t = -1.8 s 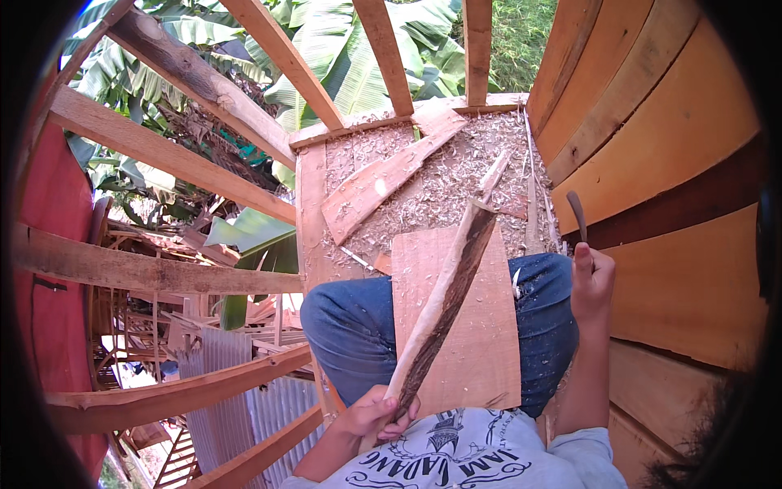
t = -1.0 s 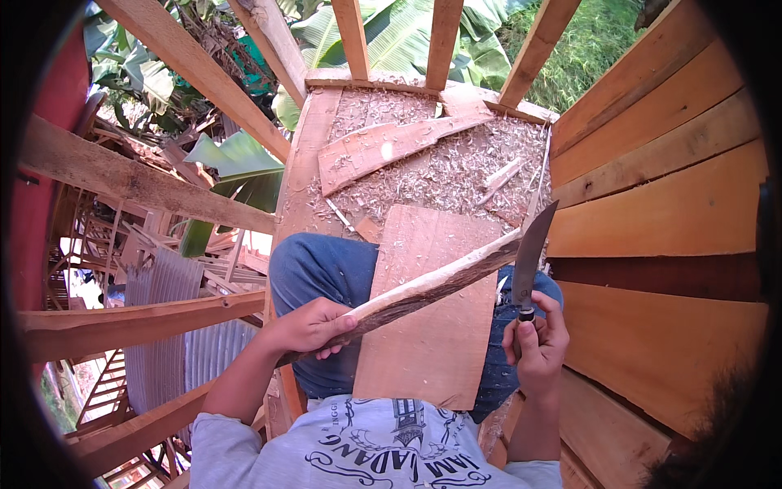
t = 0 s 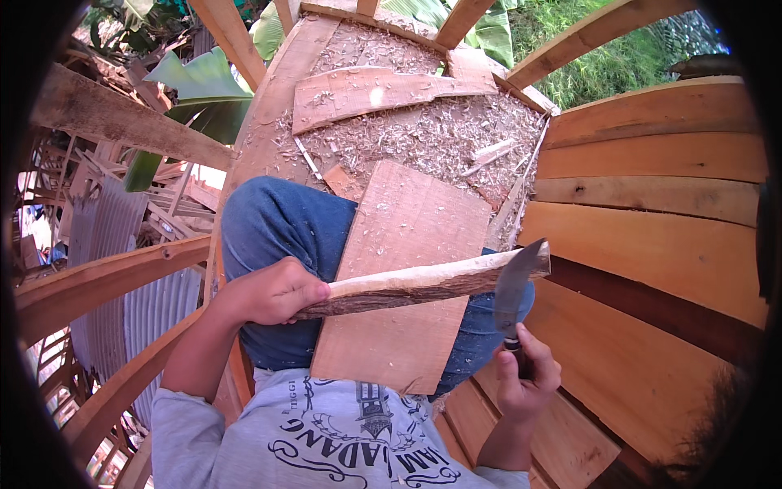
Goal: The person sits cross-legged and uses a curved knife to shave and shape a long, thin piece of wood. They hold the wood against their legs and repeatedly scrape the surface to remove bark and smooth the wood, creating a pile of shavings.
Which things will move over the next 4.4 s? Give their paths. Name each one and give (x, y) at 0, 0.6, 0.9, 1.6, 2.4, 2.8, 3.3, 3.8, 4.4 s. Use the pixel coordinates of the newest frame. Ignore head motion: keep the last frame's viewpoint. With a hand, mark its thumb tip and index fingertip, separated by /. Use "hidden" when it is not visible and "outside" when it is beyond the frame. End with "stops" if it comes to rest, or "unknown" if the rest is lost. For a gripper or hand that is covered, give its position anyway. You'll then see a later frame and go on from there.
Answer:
curved knife with wooden handle: (508, 306) (479, 315) (503, 306) (519, 296) (488, 303) (554, 304) (510, 304) (439, 314) (540, 292)
right hand: (503, 354)/(521, 328) (499, 361)/(515, 334) (503, 350)/(521, 327) (512, 349)/(528, 326) (497, 350)/(514, 328) (508, 355)/(526, 333) (490, 357)/(505, 333) (460, 354)/(472, 330) (494, 346)/(512, 322)

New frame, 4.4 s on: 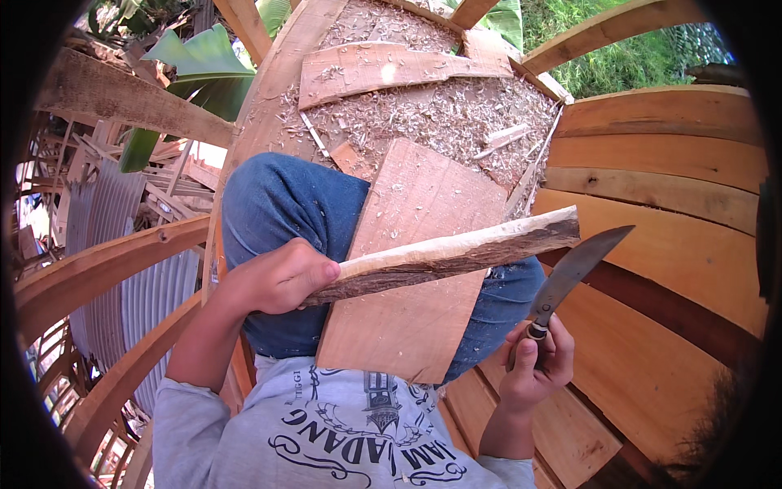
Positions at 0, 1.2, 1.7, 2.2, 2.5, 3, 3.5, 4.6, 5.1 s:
curved knife with wooden handle: (557, 285) (549, 275) (494, 274) (551, 276) (554, 285) (566, 290) (488, 293) (476, 282) (505, 285)
bark-edged strip of wood: (419, 263) (417, 260) (414, 258) (414, 258) (414, 261) (415, 264) (413, 264) (392, 159) (369, 177)
left hand: (336, 271)/(304, 287) (333, 259)/(302, 290) (332, 259)/(303, 289) (335, 260)/(304, 289) (340, 265)/(309, 286) (341, 272)/(311, 289) (338, 266)/(307, 289) (339, 64)/(403, 141) (313, 116)/(383, 167)
right hand: (509, 339)/(529, 315) (519, 331)/(536, 304) (493, 337)/(498, 301) (498, 334)/(518, 307) (499, 342)/(517, 316) (517, 342)/(536, 315) (497, 346)/(513, 314) (429, 349)/(453, 297) (445, 331)/(478, 301)

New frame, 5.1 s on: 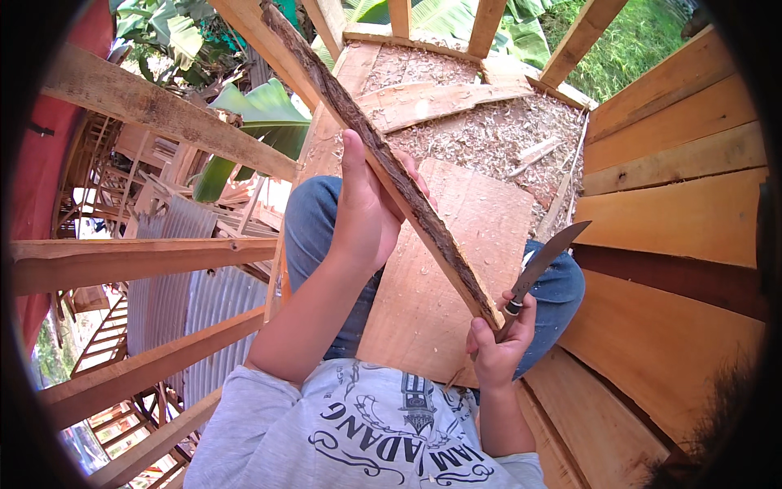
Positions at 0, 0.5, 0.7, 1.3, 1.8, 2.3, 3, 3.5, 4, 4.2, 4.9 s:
curved knife with wooden handle: (530, 274) (556, 272) (583, 269) (489, 285) (434, 310) (440, 306) (476, 293) (447, 332) (460, 318) (486, 293) (485, 294)
bark-edged strip of wood: (389, 174) (379, 194) (371, 197) (323, 278) (340, 308) (355, 308) (358, 304) (362, 294) (365, 308) (364, 303) (368, 292)
left hand: (337, 127)/(396, 164) (324, 161)/(386, 165) (298, 168)/(349, 154) (301, 292)/(293, 266) (309, 319)/(307, 302) (317, 323)/(317, 311) (322, 321)/(313, 313) (342, 307)/(327, 309) (355, 321)/(343, 318) (353, 314)/(344, 317) (352, 303)/(345, 306)
right hand: (474, 319)/(507, 292) (503, 304)/(533, 284) (534, 295)/(559, 276) (489, 329)/(505, 301) (460, 353)/(455, 330) (473, 345)/(470, 319) (487, 332)/(495, 308) (454, 359)/(470, 331) (482, 354)/(487, 335) (494, 336)/(506, 308) (494, 348)/(497, 324)

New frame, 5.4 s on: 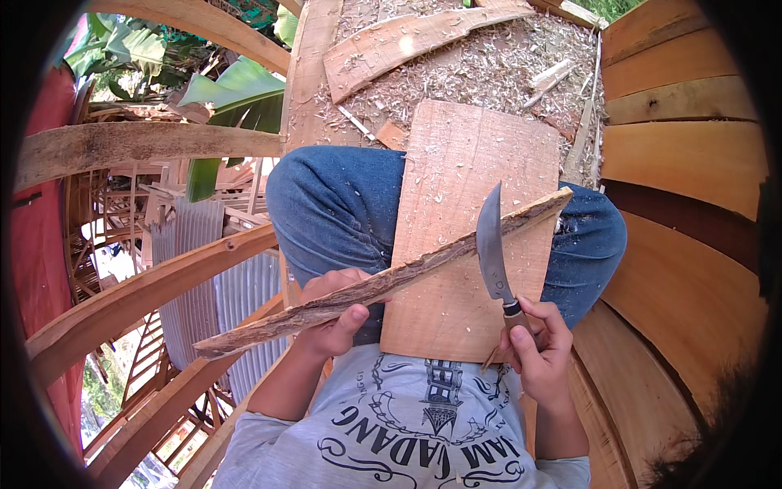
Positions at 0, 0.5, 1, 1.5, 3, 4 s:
curved knife with wooden handle: (494, 267) (500, 265) (492, 265) (570, 234) (591, 230) (472, 242)
bark-edged strip of wood: (384, 284) (388, 282) (390, 277) (317, 255) hidden hidden
thin pale smooth stick: hidden hidden hidden hidden (520, 163) (447, 231)
left hand: (365, 309)/(361, 295) (364, 306)/(361, 295) (370, 295)/(362, 289) (326, 264)/(330, 270) (387, 284)/(395, 256) (343, 312)/(340, 302)
right hand: (523, 326)/(527, 295) (527, 318)/(534, 286) (509, 327)/(512, 296) (545, 302)/(561, 270) (557, 259)/(583, 252) (485, 260)/(514, 255)

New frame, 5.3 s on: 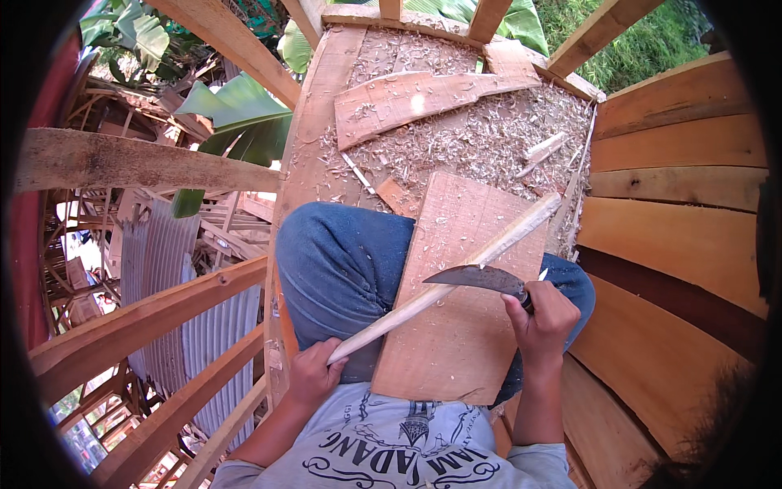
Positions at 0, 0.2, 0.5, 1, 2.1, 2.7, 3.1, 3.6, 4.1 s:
curved knife with wooden handle: (491, 280) (495, 281) (502, 277) (573, 266) (527, 237) (653, 205) (499, 224) (600, 223) (491, 256)
thin pale smooth stick: (442, 285) (445, 287) (448, 287) (454, 280) (443, 269) (442, 278) (434, 261) (442, 264) (437, 269)
right hand: (499, 294)/(527, 297) (502, 294)/(534, 295) (505, 291)/(540, 293) (566, 283)/(579, 302) (528, 250)/(565, 260) (638, 222)/(628, 254) (507, 245)/(546, 262) (591, 240)/(600, 269) (494, 270)/(531, 277)

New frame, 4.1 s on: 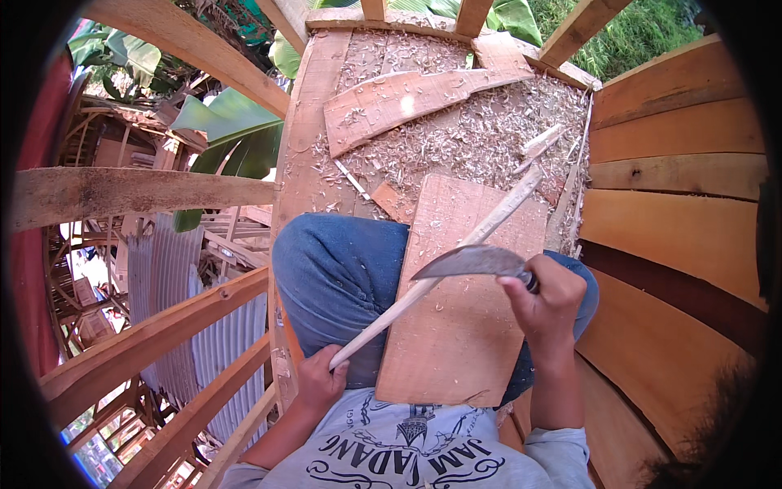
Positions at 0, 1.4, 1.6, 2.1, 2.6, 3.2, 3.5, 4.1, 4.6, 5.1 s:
curved knife with wooden handle: (486, 260) (463, 249) (478, 231) (481, 223) (469, 222) (480, 211) (537, 190) (475, 233) (485, 213) (490, 200)
thin pale smooth stick: (436, 273) (419, 265) (427, 264) (421, 258) (418, 255) (427, 253) (426, 258) (425, 257) (425, 254) (416, 247)
right hand: (490, 275)/(529, 279) (455, 276)/(498, 282) (474, 258)/(516, 267) (472, 254)/(508, 261) (451, 260)/(494, 265) (474, 240)/(510, 250) (481, 241)/(517, 253) (474, 253)/(510, 262) (470, 244)/(507, 253) (493, 219)/(529, 234)

